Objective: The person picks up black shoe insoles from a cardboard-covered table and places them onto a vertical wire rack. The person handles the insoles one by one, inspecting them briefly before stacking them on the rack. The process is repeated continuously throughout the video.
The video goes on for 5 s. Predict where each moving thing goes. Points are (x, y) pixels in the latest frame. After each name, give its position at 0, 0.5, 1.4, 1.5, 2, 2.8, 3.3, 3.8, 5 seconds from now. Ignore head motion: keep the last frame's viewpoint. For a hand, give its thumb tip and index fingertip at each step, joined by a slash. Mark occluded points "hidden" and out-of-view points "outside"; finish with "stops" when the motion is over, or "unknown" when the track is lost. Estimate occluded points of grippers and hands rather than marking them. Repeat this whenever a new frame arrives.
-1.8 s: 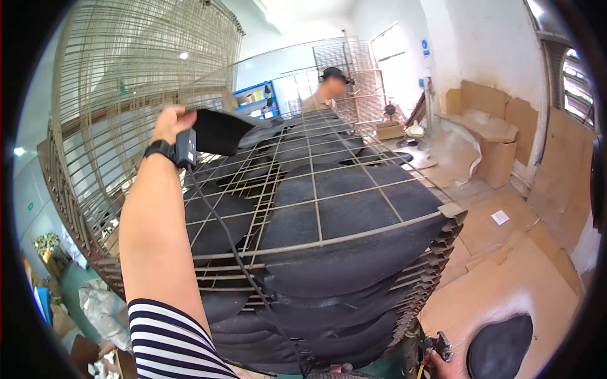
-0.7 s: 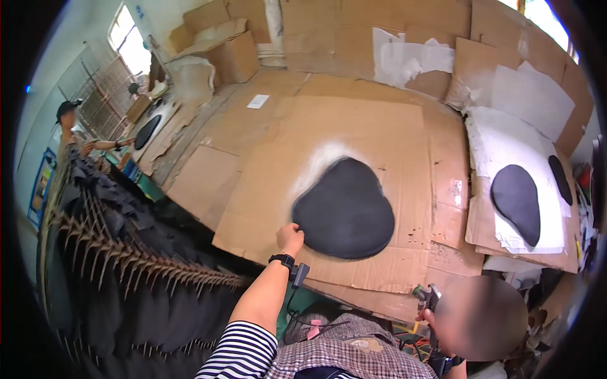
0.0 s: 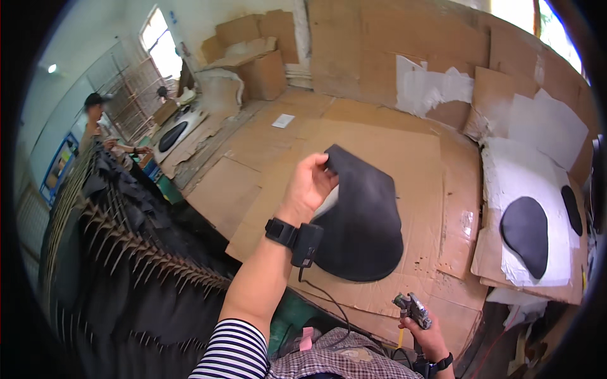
metal spray gun: (414, 310) (351, 298) (284, 309) (300, 313) (435, 338) (379, 372) outside (395, 367) (410, 378)
black pear-shaped insole sheet: (365, 204) (110, 116) hidden hidden hidden hidden hidden hidden hidden
left hand: (325, 157)/(328, 156) (40, 136)/(49, 125) unknown
right hand: (405, 321)/(407, 307) (343, 310)/(339, 296) (283, 326)/(284, 313) (300, 328)/(295, 313) (417, 350)/(424, 333) outside/(375, 362) outside (370, 370)/(389, 356) outside/(411, 364)

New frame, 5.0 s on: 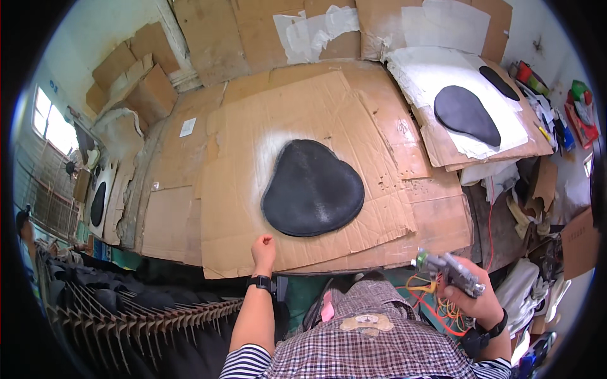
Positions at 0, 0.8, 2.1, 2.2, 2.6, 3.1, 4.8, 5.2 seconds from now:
metal spray gun: (455, 273) (482, 240) (475, 240) (476, 243) (482, 249) (489, 272) (469, 302) (464, 303)
black pear-shaped insole sheet: (311, 189) (310, 190) (293, 118) (278, 122) (218, 200) (187, 254) (188, 259) (191, 254)
left hand: (271, 239)/(271, 238) (274, 226)/(272, 224) (242, 80)/(242, 77) (204, 83)/(205, 77) (128, 195)/(125, 179) (121, 238)/(119, 226) (140, 249)/(139, 239) (142, 245)/(140, 234)
right hand: (444, 292)/(445, 261) (474, 255)/(471, 230) (469, 255)/(465, 231) (470, 258)/(465, 233) (473, 268)/(469, 240) (480, 290)/(481, 257) (456, 316)/(461, 285) (451, 321)/(454, 285)

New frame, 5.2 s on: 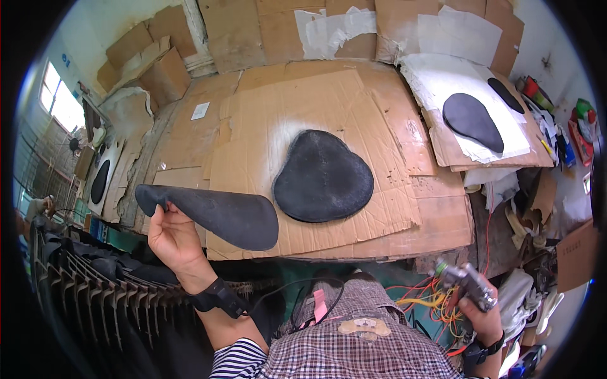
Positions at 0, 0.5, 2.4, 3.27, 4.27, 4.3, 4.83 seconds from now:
metal spray gun: (471, 284) (471, 288) hidden (358, 202) (420, 169) (417, 170) (412, 169)
black pear-shaped insole sheet: (322, 178) (322, 178) (322, 178) (322, 178) (323, 173) (325, 169) (331, 155)
right hand: (461, 300)/(461, 269) (459, 307)/(462, 274) (310, 233)/(299, 223) (367, 219)/(356, 209) (415, 196)/(418, 177) (414, 198)/(416, 178) (317, 199)/(310, 184)

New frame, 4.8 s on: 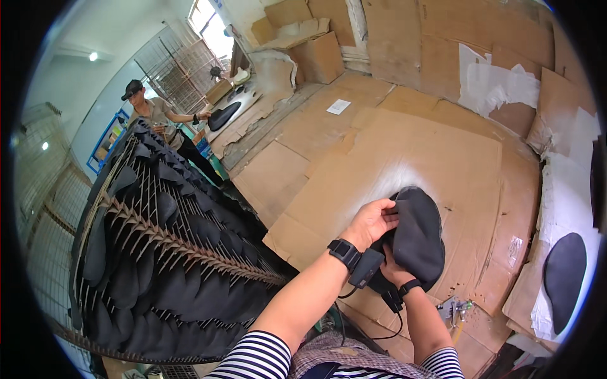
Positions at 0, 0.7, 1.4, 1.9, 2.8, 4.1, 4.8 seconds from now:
black pear-shaped insole sheet: (417, 232) (361, 137) (114, 162) (34, 193) (87, 229) (87, 229) hidden
hinged wire rack shelf: (30, 221) (30, 221) (30, 221) (30, 221) hidden hidden (92, 209)
left hand: (392, 202)/(395, 202) (292, 76)/(305, 72) (74, 161)/(77, 150) unknown
right hand: (381, 259)/(386, 242) (384, 230)/(392, 222) (362, 115)/(347, 76) (58, 101)/(57, 92) unknown

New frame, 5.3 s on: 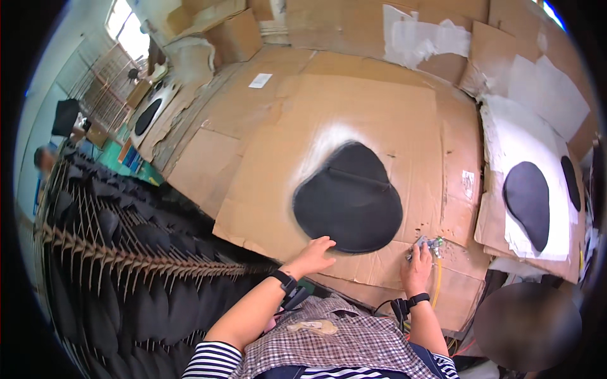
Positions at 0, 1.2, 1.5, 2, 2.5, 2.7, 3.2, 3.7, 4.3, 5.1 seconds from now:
metal spray gun: (424, 248) (421, 344) (417, 371) outside outside (414, 375) outside (417, 373) outside outside
left hand: (333, 261)/(334, 243) (341, 264)/(343, 245) (311, 265)/(312, 256) (283, 258)/(284, 253) (274, 248)/(274, 241) (272, 244)/(272, 237) (279, 225)/(280, 220) (296, 218)/(297, 209) (302, 214)/(301, 213) (317, 222)/(313, 216)
right hand: (407, 264)/(417, 247) (402, 355)/(427, 326) outside/(426, 351) outside/(425, 363) outside/(390, 359) outside/(422, 355) outside/(408, 364) outside/(418, 357) outside/(425, 365) outside/(436, 365)

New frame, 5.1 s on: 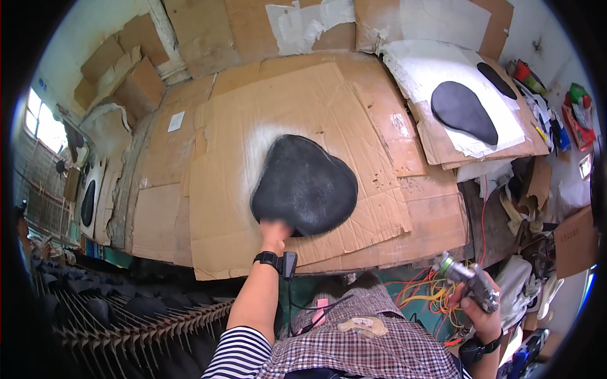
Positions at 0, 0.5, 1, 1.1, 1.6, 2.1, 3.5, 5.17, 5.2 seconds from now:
metal spray gun: (474, 281) (457, 282) (473, 278) (466, 294) (473, 294) (435, 307) (446, 319) (351, 230) (362, 234)
black pear-shaped insole sheet: (303, 187) (304, 145) (212, 170) (200, 170) (173, 248) (180, 241) (192, 237) hidden hidden
left hand: (282, 221)/(276, 218) (265, 120)/(262, 115) (131, 168)/(131, 156) (123, 191)/(123, 179) (126, 234)/(125, 222) (134, 240)/(131, 229) (152, 233)/(149, 224) unknown
right hand: (462, 304)/(467, 270) (444, 303)/(449, 270) (460, 299)/(462, 269) (454, 313)/(454, 286) (460, 310)/(468, 276) (422, 330)/(426, 293) (433, 340)/(440, 305) (356, 243)/(345, 233) (351, 243)/(339, 233)

